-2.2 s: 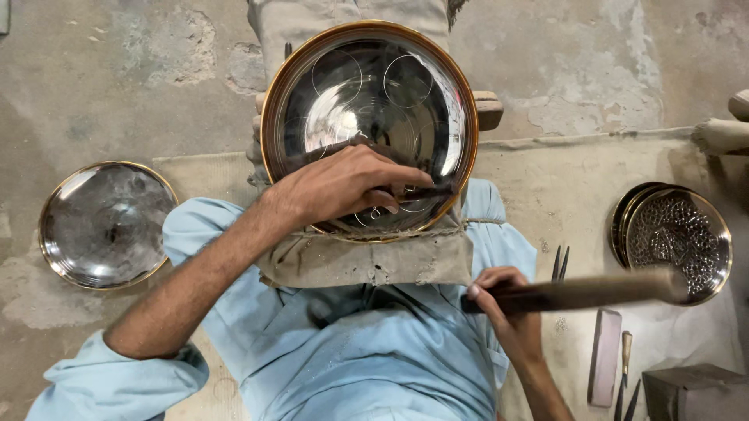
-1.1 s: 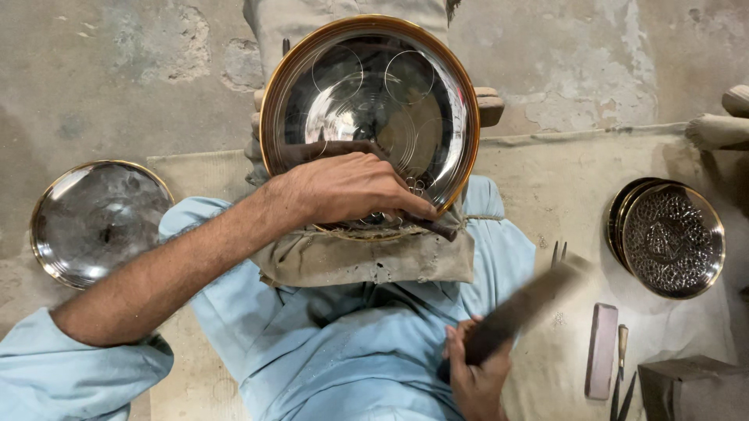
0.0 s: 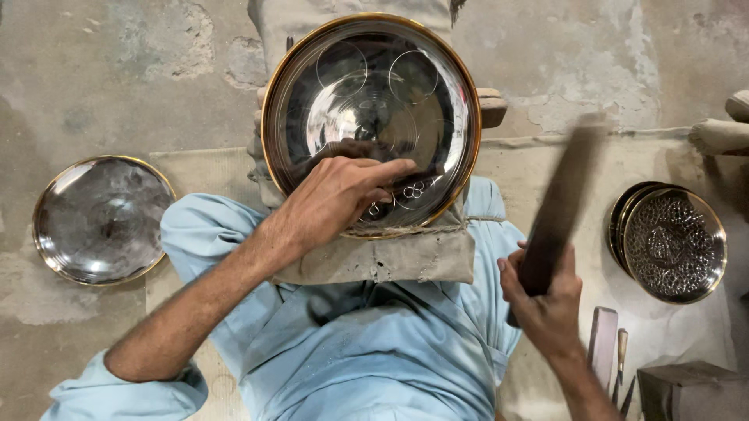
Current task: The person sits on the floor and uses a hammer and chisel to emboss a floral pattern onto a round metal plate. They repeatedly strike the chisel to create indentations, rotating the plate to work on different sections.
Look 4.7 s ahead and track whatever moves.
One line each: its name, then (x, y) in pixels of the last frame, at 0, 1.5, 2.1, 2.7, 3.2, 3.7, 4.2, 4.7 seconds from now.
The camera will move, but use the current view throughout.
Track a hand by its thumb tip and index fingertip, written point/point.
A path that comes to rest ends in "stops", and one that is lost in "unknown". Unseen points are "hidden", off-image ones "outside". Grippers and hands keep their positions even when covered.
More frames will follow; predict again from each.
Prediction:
wooden mallet stick: (557, 222) (503, 118) (490, 131) (559, 194) (563, 256) (529, 235) (523, 243) (521, 260)
small dark metal chisel: (407, 178) (344, 172) (381, 168) (419, 188) (424, 205) (433, 187) (441, 217) (439, 221)
left hand: (383, 198)/(412, 160) (364, 195)/(343, 160) (384, 198)/(378, 153) (369, 210)/(417, 175) (386, 212)/(428, 189) (407, 210)/(444, 178) (404, 208)/(443, 199) (401, 205)/(446, 206)
right hand: (496, 268)/(519, 244) (501, 128)/(449, 90) (526, 171)/(502, 104) (529, 243)/(553, 211) (511, 271)/(527, 258) (510, 274)/(528, 256) (503, 273)/(523, 257) (503, 273)/(525, 259)

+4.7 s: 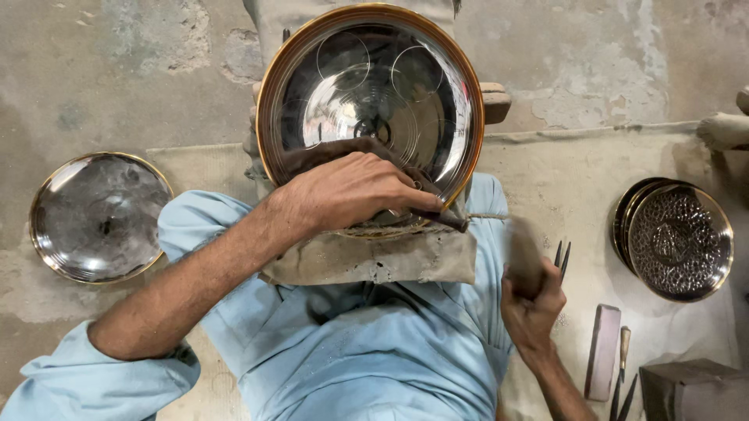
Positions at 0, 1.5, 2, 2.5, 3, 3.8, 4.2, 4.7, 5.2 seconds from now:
wooden mallet stick: (523, 257) (530, 193) (516, 105) (512, 113) (502, 108) (596, 162) (534, 232) (567, 297) (517, 160)
small dark metal chisel: (440, 218) (376, 159) (367, 167) (368, 163) (383, 161) (419, 188) (430, 208) (430, 228) (348, 150)
left hand: (402, 200)/(448, 202) (387, 187)/(375, 143) (384, 188)/(364, 151) (385, 188)/(366, 147) (388, 192)/(380, 147) (396, 209)/(424, 166) (395, 209)/(435, 188) (385, 206)/(444, 211) (348, 181)/(346, 127)
right hand: (506, 270)/(528, 256) (547, 246)/(559, 185) (551, 153)/(543, 67) (537, 135)/(503, 64) (544, 150)/(528, 82) (535, 230)/(558, 183) (525, 247)/(542, 235) (511, 251)/(530, 245) (476, 205)/(495, 178)

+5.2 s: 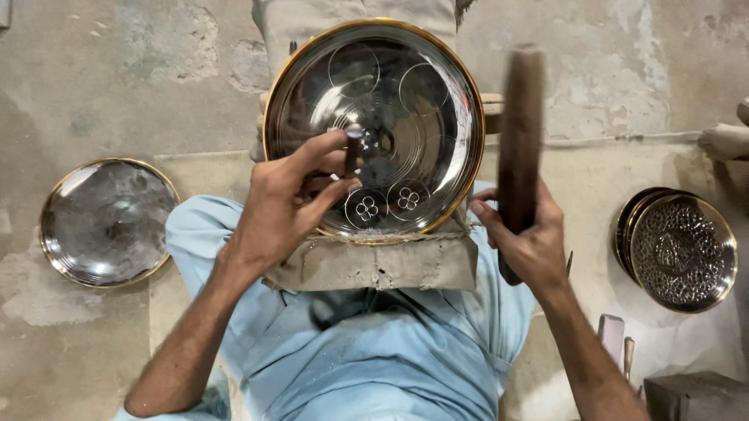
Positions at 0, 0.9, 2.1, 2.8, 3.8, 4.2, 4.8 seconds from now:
wooden mallet stick: (520, 164) (545, 128) (498, 189) (498, 132) (526, 213) (559, 228) (555, 247)
small dark metal chisel: (352, 154) (387, 171) (397, 175) (358, 163) (405, 166) (422, 171) (432, 200)
left hand: (352, 185)/(350, 132) (379, 197)/(386, 152) (385, 198)/(406, 156) (370, 188)/(356, 146) (387, 190)/(416, 148) (392, 192)/(424, 159) (398, 191)/(441, 177)
right hand: (478, 208)/(497, 181) (490, 193)/(519, 154) (526, 226)/(543, 175) (534, 153)/(498, 112) (538, 251)/(559, 210) (489, 271)/(501, 271) (496, 270)/(514, 267)

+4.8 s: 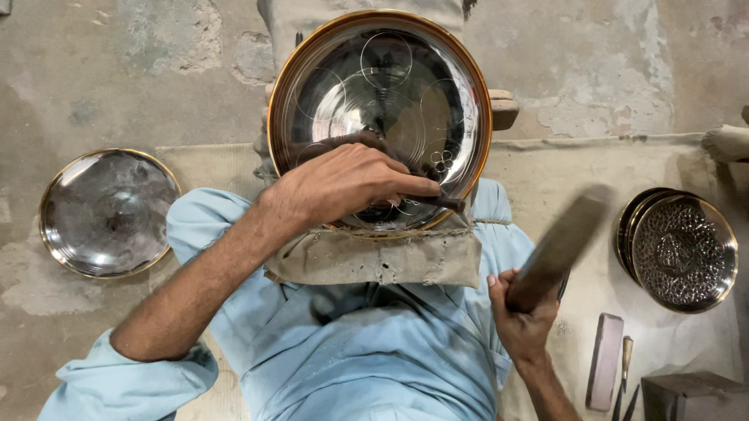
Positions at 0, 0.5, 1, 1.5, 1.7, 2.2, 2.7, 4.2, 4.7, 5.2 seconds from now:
wooden mallet stick: (557, 250) (585, 238) (585, 156) (487, 81) (453, 106) (427, 98) (425, 85) (490, 81) (491, 105) (591, 132)
small dark metal chisel: (435, 201) (430, 192) (406, 166) (366, 146) (358, 148) (350, 150) (341, 159) (370, 156) (388, 161) (419, 182)
left hand: (402, 192)/(445, 179) (394, 191)/(438, 172) (380, 183)/(406, 144) (367, 176)/(359, 129) (365, 174)/(350, 131) (361, 176)/(345, 138) (364, 175)/(344, 152) (376, 184)/(362, 139) (383, 188)/(385, 140) (389, 204)/(418, 164)
right hand: (497, 273)/(515, 270) (499, 269)/(521, 260) (506, 233)/(537, 200) (542, 145)/(535, 65) (516, 135)/(477, 72) (485, 120)/(446, 66) (486, 126)/(456, 48) (521, 146)/(522, 90) (517, 173)/(522, 130) (517, 213)/(539, 183)

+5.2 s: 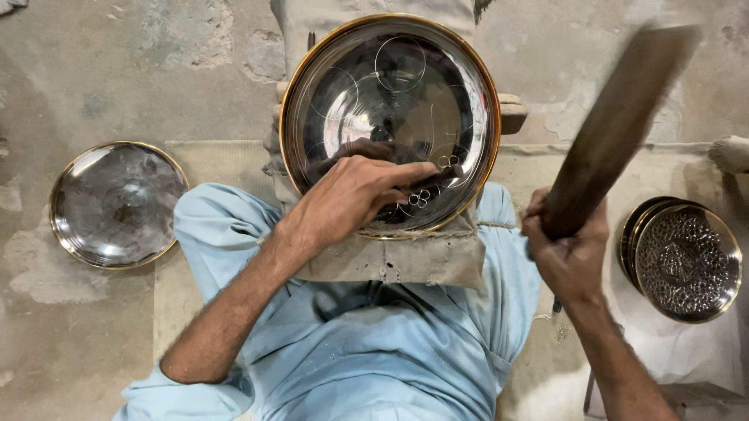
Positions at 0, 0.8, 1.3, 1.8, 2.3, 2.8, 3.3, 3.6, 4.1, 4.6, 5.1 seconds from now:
wooden mallet stick: (609, 134) (491, 101) (542, 97) (515, 147) (498, 174) (515, 176) (513, 141) (539, 168) (548, 154) (549, 158) (517, 147)
small dark metal chisel: (433, 180) (378, 153) (403, 163) (410, 174) (419, 177) (418, 179) (404, 174) (387, 199) (370, 201) (377, 200) (379, 199)
large gold-rimmed metal plate with flower outlines: (390, 125) (394, 128) (403, 138) stops
left hand: (402, 201)/(432, 162) (379, 188)/(372, 134) (397, 193)/(401, 146) (402, 198)/(417, 154) (406, 201)/(424, 155) (402, 202)/(417, 160) (400, 207)/(398, 161) (395, 219)/(381, 178) (393, 217)/(367, 200) (396, 217)/(375, 197) (398, 217)/(377, 186)
right hand: (529, 214)/(553, 184) (472, 181)/(495, 154) (506, 181)/(537, 146) (540, 208)/(552, 146) (534, 214)/(525, 156) (537, 201)/(521, 153) (539, 194)/(526, 132) (538, 170)/(496, 143) (525, 153)/(474, 123) (554, 157)/(497, 125) (526, 153)/(493, 110)

